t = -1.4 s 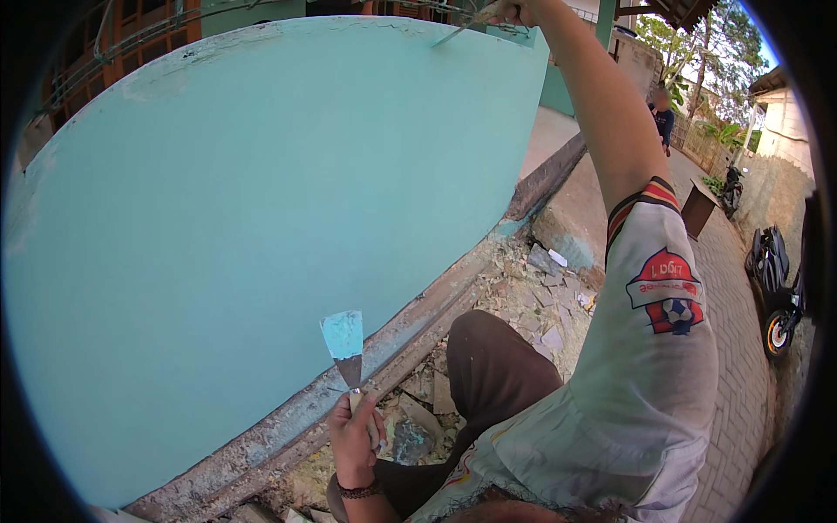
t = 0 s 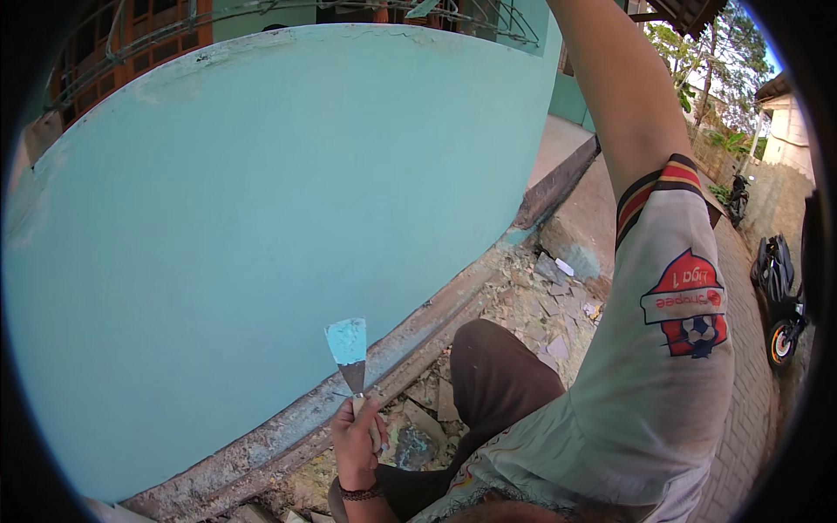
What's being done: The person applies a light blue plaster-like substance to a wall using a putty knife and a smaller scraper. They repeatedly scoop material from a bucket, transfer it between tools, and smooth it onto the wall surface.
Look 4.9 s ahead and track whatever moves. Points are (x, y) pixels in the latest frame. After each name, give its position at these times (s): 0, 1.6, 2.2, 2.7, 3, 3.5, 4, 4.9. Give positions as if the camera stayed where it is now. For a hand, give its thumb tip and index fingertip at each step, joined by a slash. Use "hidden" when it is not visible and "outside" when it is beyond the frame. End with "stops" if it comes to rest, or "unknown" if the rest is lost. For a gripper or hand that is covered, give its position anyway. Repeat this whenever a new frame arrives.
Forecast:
wide putty knife with pale handle: (353, 377) (356, 373) (358, 372) (358, 372) (355, 371) (359, 369) (364, 365) (366, 365)
narrow scraper with yellowish wooden handle: (425, 7) (453, 24) (388, 20) (429, 23) (454, 26) (450, 16) (444, 12) (481, 72)
left hand: (373, 399)/(372, 404) (376, 396)/(375, 402) (377, 396)/(376, 402) (377, 397)/(377, 402) (376, 395)/(376, 401) (378, 394)/(376, 400) (385, 388)/(382, 394) (387, 388)/(387, 394)
right hand: outside (465, 15)/(471, 18) (399, 13)/(416, 22) (369, 13)/(384, 21) (476, 19)/(475, 22) (468, 6)/(462, 1) (462, 5)/outside (514, 100)/(502, 87)

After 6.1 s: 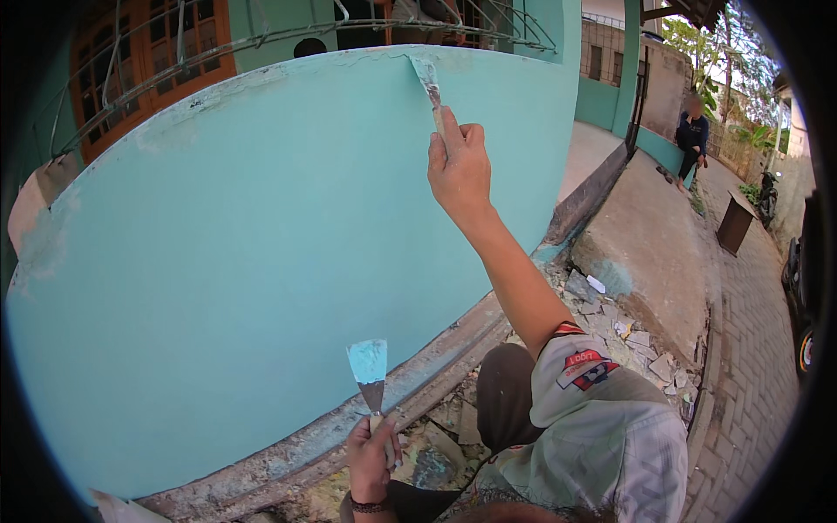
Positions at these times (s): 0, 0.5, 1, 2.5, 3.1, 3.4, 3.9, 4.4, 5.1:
wide putty knife with pale handle: (373, 394) (368, 394) (373, 392) (380, 390) (382, 389) (391, 384) (404, 376) stops
narrow scraper with yellowish wooden handle: (435, 102) (440, 105) (448, 99) (480, 76) (474, 79) (462, 39) (428, 21) (420, 7) (431, 25)
left hand: (390, 418)/(388, 425) (388, 419)/(386, 426) (391, 416)/(389, 424) (398, 416)/(394, 422) (399, 415)/(397, 419) (406, 410)/(406, 415) (417, 401)/(415, 403) stops
right hand: (436, 141)/(446, 109) (448, 138)/(453, 107) (455, 128)/(457, 104) (485, 81)/(490, 98) (522, 65)/(494, 68) (488, 13)/(477, 24) outside outside outside

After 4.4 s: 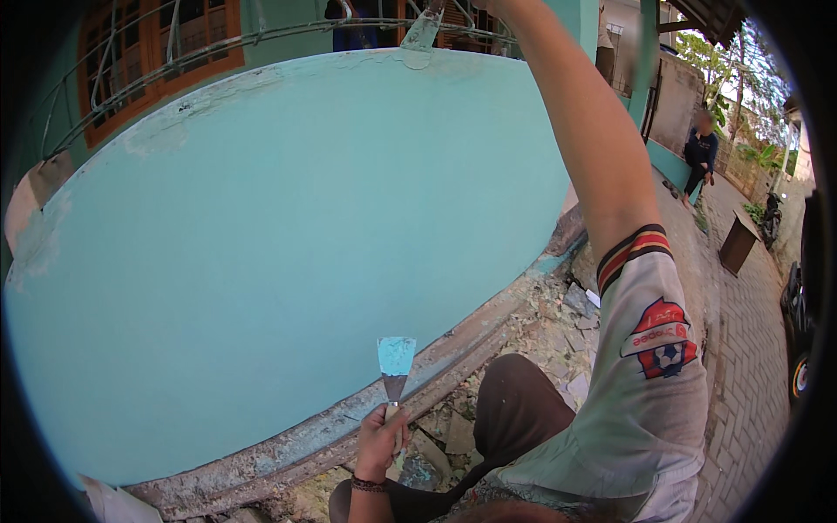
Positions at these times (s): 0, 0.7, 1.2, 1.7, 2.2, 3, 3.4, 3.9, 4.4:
narrow scraper with yellowish wooden handle: (433, 13) (443, 33) (462, 32) (449, 25) (422, 13) (434, 19) (426, 7) (386, 13) (417, 1)
right hand: outside outside/(465, 6) outside/(489, 8) outside outside outside outside outside outside

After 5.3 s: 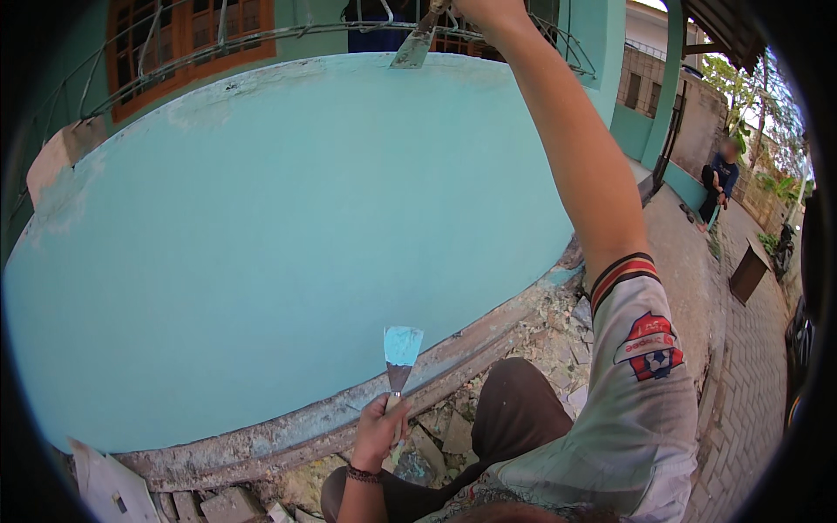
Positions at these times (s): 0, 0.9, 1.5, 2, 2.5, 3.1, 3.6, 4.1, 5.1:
narrow scraper with yellowish wooden handle: (429, 22) (439, 5) (433, 14) (421, 13) (405, 5) (441, 31) (455, 34) (478, 65) (387, 30)
right hand: outside outside outside outside outside outside/(456, 4) outside/(470, 8) (522, 38)/(506, 48) outside

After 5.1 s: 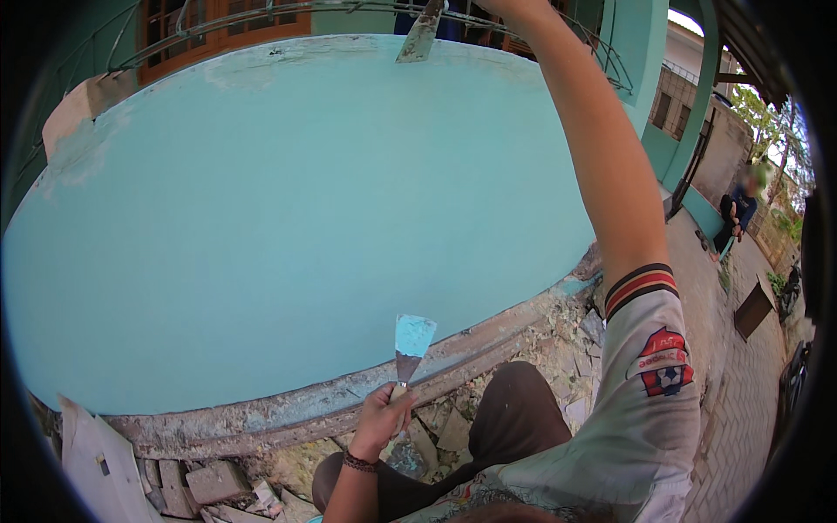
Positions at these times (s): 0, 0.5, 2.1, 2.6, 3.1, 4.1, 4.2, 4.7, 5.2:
wide putty knife with pale handle: (407, 366) (397, 368) (401, 366) (396, 366) (398, 366) (388, 367) (386, 369) (328, 373) (234, 386)
narrow scraper with yellowish wooden handle: (433, 12) (421, 5) outside outside outside (377, 2) (404, 57) (424, 317) (425, 347)
left hand: (414, 394)/(411, 398) (406, 395)/(403, 398) (410, 394)/(407, 400) (408, 395)/(405, 399) (408, 396)/(406, 399) (400, 396)/(398, 403) (399, 398)/(397, 405) (353, 402)/(355, 407) (273, 400)/(276, 407)
right hand: outside outside outside outside outside outside (441, 0)/(433, 30) (472, 307)/(455, 292) (451, 318)/(436, 326)

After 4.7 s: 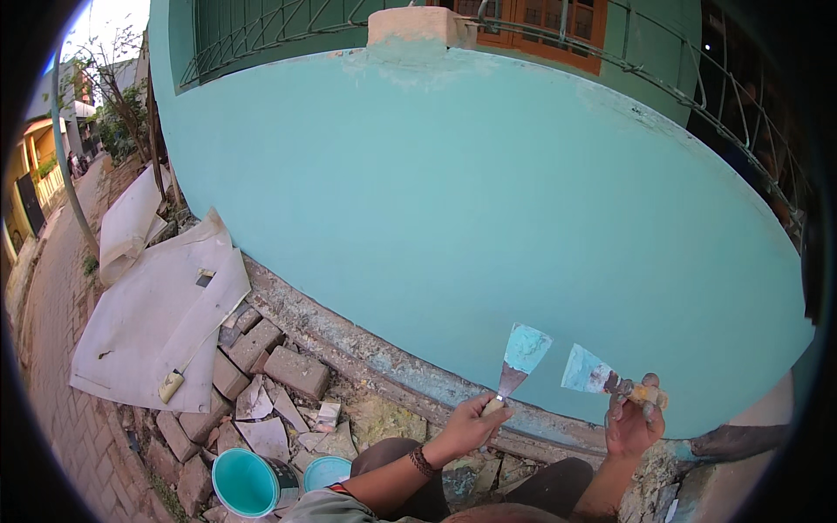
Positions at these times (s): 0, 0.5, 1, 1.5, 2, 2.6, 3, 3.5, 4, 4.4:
wide putty knife with pale handle: (513, 374) (451, 328) (542, 182) hidden hidden hidden hidden hidden hidden hidden
narrow scraper with yellowish wooden handle: (617, 384) (580, 412) (712, 305) hidden hidden hidden hidden hidden hidden hidden
left hand: (510, 409)/(505, 413) (473, 360)/(468, 366) (624, 236)/(604, 262) unknown
right hand: (652, 400)/(648, 382) (614, 405)/(600, 402) (749, 283)/(726, 286) unknown

